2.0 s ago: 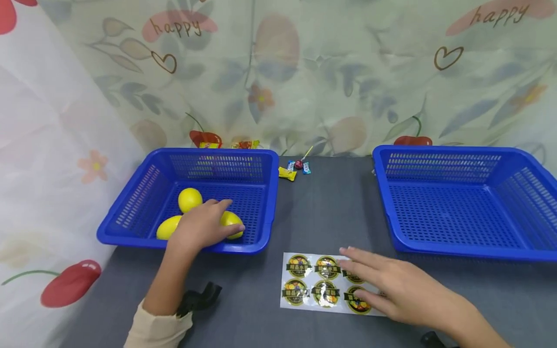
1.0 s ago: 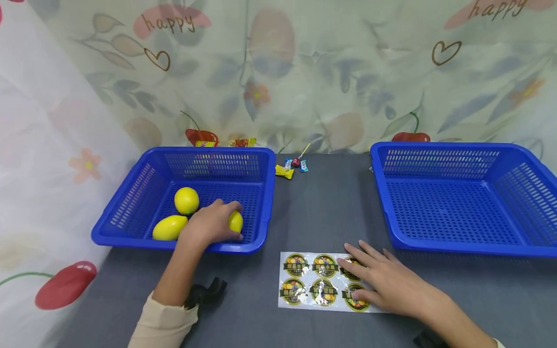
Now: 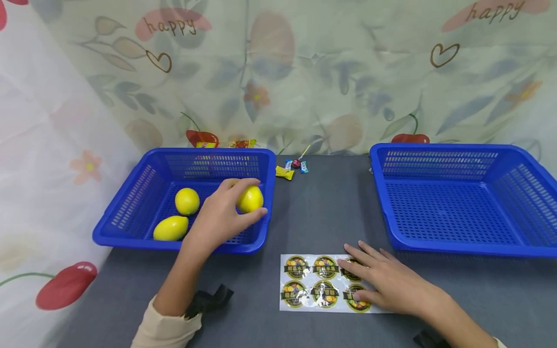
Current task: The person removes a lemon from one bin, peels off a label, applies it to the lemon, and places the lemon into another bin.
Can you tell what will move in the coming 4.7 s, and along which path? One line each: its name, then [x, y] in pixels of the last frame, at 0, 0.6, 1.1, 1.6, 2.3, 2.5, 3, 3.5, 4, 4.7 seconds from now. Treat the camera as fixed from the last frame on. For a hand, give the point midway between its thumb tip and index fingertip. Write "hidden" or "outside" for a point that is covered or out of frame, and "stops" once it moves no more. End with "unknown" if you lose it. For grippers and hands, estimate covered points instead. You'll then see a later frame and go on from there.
yellow lemon: [249, 199] [313, 218] [309, 223] [306, 223] stops
round black and gold sticker: [296, 268] [296, 268] [296, 268] [296, 268] [296, 268] [296, 268] [296, 268] [298, 265] [300, 266] [305, 247]
left hand: [263, 195] [325, 219] [321, 224] [320, 223] [317, 224] [314, 236] [298, 262] [300, 260] [299, 262] [308, 240]

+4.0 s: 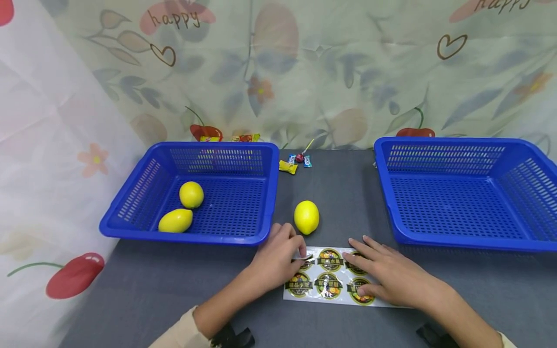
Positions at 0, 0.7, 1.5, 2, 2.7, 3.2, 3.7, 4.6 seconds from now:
round black and gold sticker: [304, 259] [309, 241] [301, 209] [298, 209] [300, 207] [306, 209] [312, 209] [314, 210]
left hand: [302, 256] [311, 235] [303, 198] [297, 197] [298, 199] [300, 201] [303, 202] [309, 205]
right hand: [345, 270] [344, 268] [319, 208] [312, 201] [306, 203] [311, 203] stops

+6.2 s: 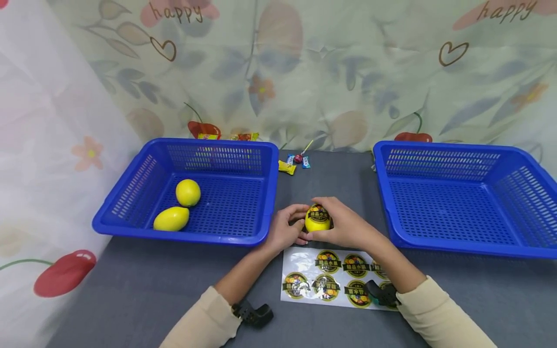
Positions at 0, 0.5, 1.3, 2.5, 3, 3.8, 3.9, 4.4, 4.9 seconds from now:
yellow lemon: [318, 220] [318, 223] [329, 203] [402, 176] [395, 183] stops
round black and gold sticker: [319, 215] [321, 217] [331, 196] [401, 169] [393, 174] [392, 170] [392, 170] [394, 175] [394, 175]
left hand: [307, 212] [306, 214] [306, 215] [307, 218] [307, 219] [307, 219] [307, 219] [311, 222] [325, 238]
right hand: [310, 215] [310, 216] [321, 194] [387, 173] [382, 179] [382, 171] [383, 172] [385, 167] [355, 251]

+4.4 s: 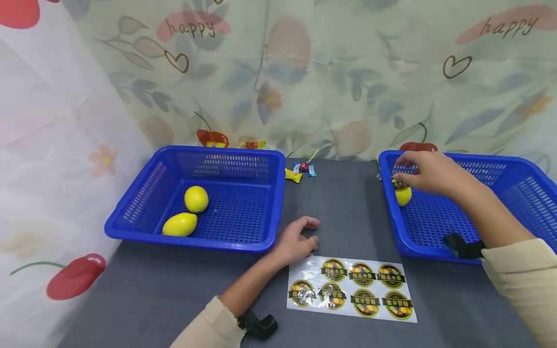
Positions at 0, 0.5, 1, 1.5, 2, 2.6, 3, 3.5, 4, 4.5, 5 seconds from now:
yellow lemon: [196, 199] [196, 199] [195, 199] [195, 200] [194, 205] [205, 205] [209, 199] [233, 195] [282, 192] [342, 223] [335, 215]
left hand: [317, 229] [331, 245] [232, 193] [205, 200] [201, 201] [217, 204] [221, 193] [245, 187] [292, 191] [347, 222] [337, 214]
right hand: [390, 175] [362, 258] [370, 281] stops

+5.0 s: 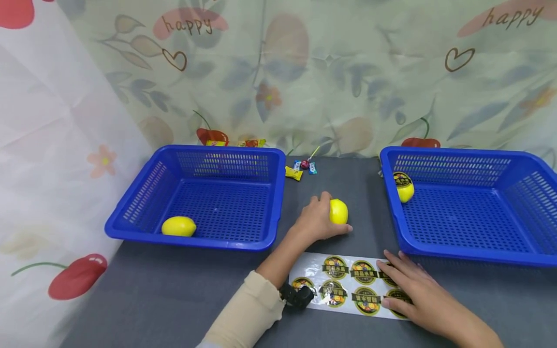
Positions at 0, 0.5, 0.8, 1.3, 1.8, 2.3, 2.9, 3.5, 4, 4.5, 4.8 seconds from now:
round black and gold sticker: [335, 267] [335, 267] [335, 267] [335, 267] [336, 267] [338, 267] [329, 223] [321, 204] [323, 205] [325, 206] [328, 205]
left hand: [338, 212] [334, 210] [331, 211] [339, 256] [336, 264] [337, 261] [333, 214] [322, 193] [324, 195] [325, 197] [323, 200]

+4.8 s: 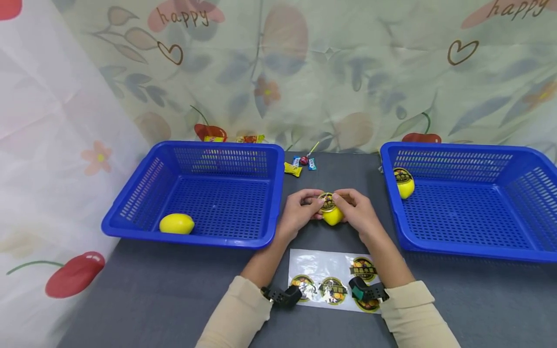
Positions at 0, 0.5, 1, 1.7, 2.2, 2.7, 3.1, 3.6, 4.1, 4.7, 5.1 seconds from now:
yellow lemon: [332, 210] [334, 208] [329, 213] [331, 210] [331, 210] [330, 209] [332, 212] [330, 211] [332, 211] [382, 164] [430, 161]
round black and gold sticker: [327, 202] [338, 202] [329, 205] [330, 204] [331, 204] [331, 204] [331, 207] [329, 207] [332, 206] [384, 158] [430, 154]
right hand: [332, 194] [340, 194] [333, 197] [334, 195] [334, 195] [334, 196] [335, 195] [322, 206] [323, 204] [371, 159] [415, 157]

